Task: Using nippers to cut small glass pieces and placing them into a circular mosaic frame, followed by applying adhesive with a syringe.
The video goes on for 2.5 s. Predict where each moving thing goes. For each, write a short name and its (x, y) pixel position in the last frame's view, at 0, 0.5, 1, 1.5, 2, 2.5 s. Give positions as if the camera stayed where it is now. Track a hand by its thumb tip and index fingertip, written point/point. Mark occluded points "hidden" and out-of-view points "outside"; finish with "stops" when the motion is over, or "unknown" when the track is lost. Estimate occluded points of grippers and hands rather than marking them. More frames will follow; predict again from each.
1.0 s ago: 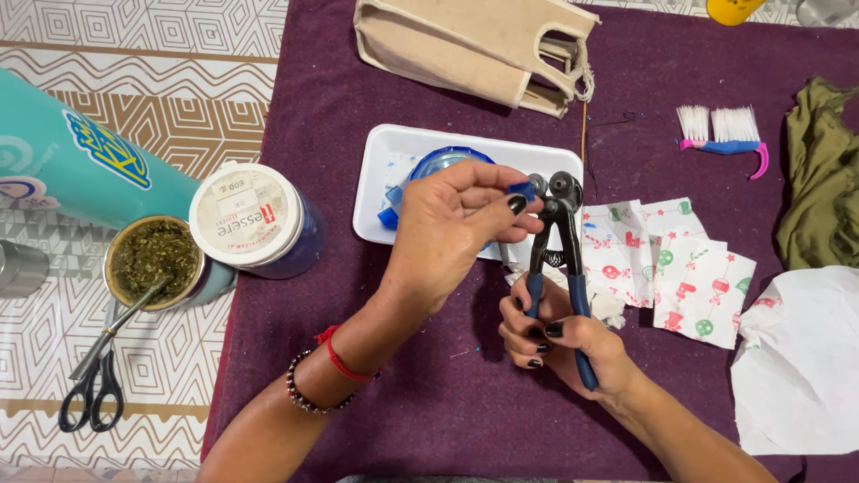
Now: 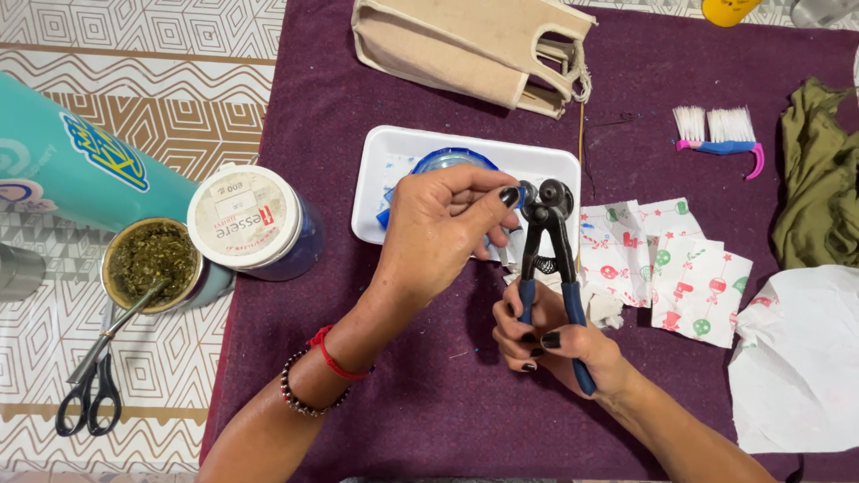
right hand: (544, 342)/(520, 319) (543, 356)/(508, 324) (529, 352)/(515, 329) (532, 356)/(511, 325) stops

